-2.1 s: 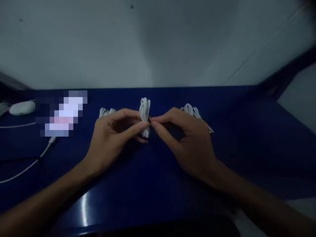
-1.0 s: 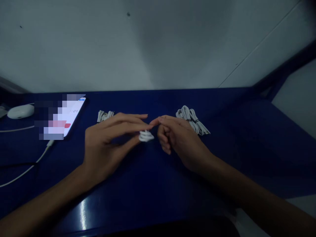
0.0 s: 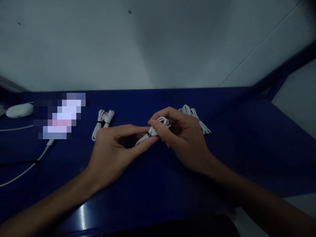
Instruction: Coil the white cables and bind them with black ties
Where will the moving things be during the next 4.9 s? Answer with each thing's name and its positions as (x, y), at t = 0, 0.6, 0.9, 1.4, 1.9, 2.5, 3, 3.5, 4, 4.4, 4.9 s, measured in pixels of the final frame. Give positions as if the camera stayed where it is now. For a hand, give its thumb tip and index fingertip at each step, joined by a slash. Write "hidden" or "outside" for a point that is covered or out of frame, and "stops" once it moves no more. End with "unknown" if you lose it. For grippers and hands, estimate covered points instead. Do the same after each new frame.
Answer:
coiled white cable: (153, 131) (153, 130) (153, 130) (151, 131) (148, 131) (151, 131) (156, 135) (155, 138) (147, 121) (150, 125) (151, 132)
left hand: (157, 139)/(158, 130) (153, 139)/(158, 132) (150, 140)/(154, 136) (154, 139)/(158, 129) (153, 139)/(152, 128) (158, 136)/(155, 134) (161, 144)/(160, 134) (157, 147)/(158, 135) (150, 123)/(158, 130) (155, 135)/(159, 130) (158, 134)/(172, 150)
right hand: (149, 123)/(149, 128) (150, 121)/(150, 127) (150, 122)/(150, 127) (153, 118)/(152, 124) (153, 120)/(148, 125) (153, 120)/(147, 126) (155, 119)/(158, 135) (151, 118)/(156, 134) (150, 119)/(145, 123) (149, 120)/(151, 125) (147, 128)/(147, 131)

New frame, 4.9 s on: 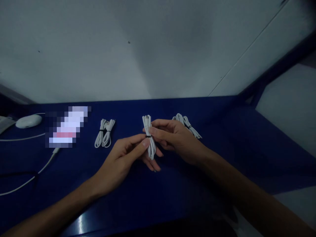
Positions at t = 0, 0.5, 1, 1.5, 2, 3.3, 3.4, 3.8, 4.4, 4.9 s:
coiled white cable: (149, 136) (204, 120) (191, 125) (190, 127) (189, 127) (184, 127) stops
coiled white cable: (108, 132) (108, 132) (108, 132) (108, 132) (108, 132) (117, 128) (123, 126) (137, 132) (143, 135) (138, 133)
black twist tie: (109, 131) (109, 131) (109, 131) (109, 131) (109, 131) hidden hidden (142, 129) (143, 131) (144, 133)
left hand: (154, 138)/(165, 150) (158, 147)/(167, 149) (160, 153)/(167, 148) (160, 155)/(165, 150) (160, 154)/(165, 150) (119, 131)/(111, 134) (125, 129)/(117, 132) (141, 128)/(141, 138) (149, 144)/(142, 139) (146, 138)/(142, 135)
right hand: (146, 133)/(146, 136) (196, 113)/(202, 120) (186, 119)/(191, 124) (186, 119)/(190, 124) (185, 120)/(190, 124) (181, 111)/(184, 124) (164, 118)/(170, 132) (143, 128)/(145, 135) (139, 138)/(146, 143) (143, 134)/(146, 142)

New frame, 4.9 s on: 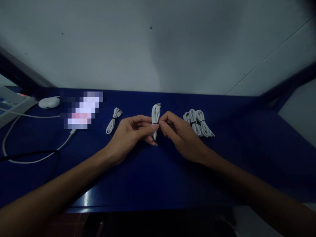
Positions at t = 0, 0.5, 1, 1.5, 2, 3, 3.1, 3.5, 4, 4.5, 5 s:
coiled white cable: (155, 122) (159, 119) (158, 119) (159, 120) (165, 121) (163, 117) (163, 117) (164, 116) (162, 119) (162, 116) (160, 115)
black twist tie: (155, 124) (159, 121) (159, 121) (161, 121) (164, 125) (164, 122) stops
left hand: (164, 127)/(158, 125) (163, 127)/(164, 125) (162, 125)/(161, 124) (163, 122)/(160, 126) (161, 128)/(161, 122) (163, 124)/(161, 121) (163, 124)/(162, 122) (162, 125)/(161, 120) (164, 121)/(161, 126) (160, 125)/(160, 121) (160, 122)/(159, 121)
right hand: (160, 123)/(162, 132) (163, 121)/(165, 128) (164, 122)/(161, 119) (168, 119)/(163, 124) (162, 127)/(163, 131) (165, 121)/(163, 128) (164, 121)/(165, 129) (163, 121)/(166, 131) (171, 122)/(164, 126) (167, 121)/(164, 124) (164, 124)/(164, 122)

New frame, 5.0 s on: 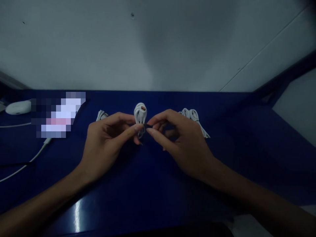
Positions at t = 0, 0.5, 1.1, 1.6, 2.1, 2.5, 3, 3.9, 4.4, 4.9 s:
coiled white cable: (140, 119) (142, 119) (139, 118) (140, 120) (141, 119) (141, 119) (142, 119) (136, 121) (132, 119) (116, 116)
black twist tie: (148, 126) (148, 123) (152, 122) (153, 126) (152, 124) (149, 128) (146, 127) (146, 133) stops
left hand: (143, 128)/(142, 126) (146, 126)/(144, 125) (146, 126)/(149, 122) (148, 128)/(151, 123) (147, 126)/(149, 124) (146, 127)/(148, 128) (146, 127)/(145, 132) (149, 126)/(149, 122) (140, 118)/(141, 123) (136, 114)/(132, 118)
right hand: (149, 130)/(149, 128) (156, 125)/(152, 130) (157, 125)/(157, 128) (159, 131)/(153, 136) (160, 130)/(150, 132) (157, 130)/(149, 135) (155, 123)/(150, 132) (152, 130)/(150, 132) (152, 136)/(148, 137) (149, 134)/(148, 137)

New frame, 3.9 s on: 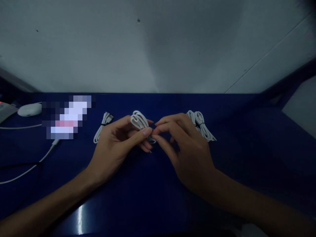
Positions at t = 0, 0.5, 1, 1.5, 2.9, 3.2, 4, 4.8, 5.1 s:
coiled white cable: (142, 125) (137, 123) (122, 120) (130, 128) (127, 128) (129, 129) (124, 126) (126, 127) (126, 127)
black twist tie: (152, 136) (151, 139) (151, 136) (151, 130) (151, 136) (150, 136) (151, 132) stops
left hand: (155, 130)/(154, 126) (145, 122)/(146, 127) (141, 117)/(138, 122) (150, 129)/(145, 138) (152, 128)/(148, 140) (151, 128)/(145, 140) (147, 125)/(144, 135) stops
right hand: (157, 133)/(155, 135) (157, 140)/(153, 140) (154, 138)/(153, 141) (154, 130)/(152, 133) (154, 131)/(152, 145) (155, 132)/(151, 148) (156, 130)/(157, 146) (159, 129)/(158, 144) (157, 130)/(155, 144)

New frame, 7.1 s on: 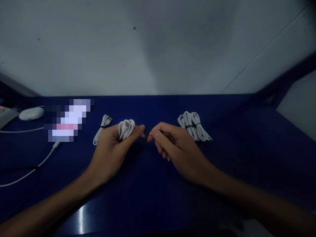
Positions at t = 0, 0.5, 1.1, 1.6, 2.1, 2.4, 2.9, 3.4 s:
coiled white cable: (126, 130) (126, 126) (127, 125) (138, 135) (147, 138) stops
black twist tie: (148, 136) (156, 132) (157, 130) hidden hidden hidden hidden hidden
left hand: (146, 128)/(142, 139) (141, 124)/(139, 125) (140, 124)/(140, 124) (138, 125)/(151, 128) (152, 136)/(157, 123) (153, 139)/(154, 126) (152, 139)/(147, 126) (152, 136)/(151, 127)
right hand: (155, 132)/(149, 145) (157, 130)/(158, 143) (156, 132)/(160, 136) (155, 132)/(152, 133) (149, 130)/(152, 135) (149, 129)/(155, 135) (150, 131)/(150, 132) (149, 131)/(148, 131)

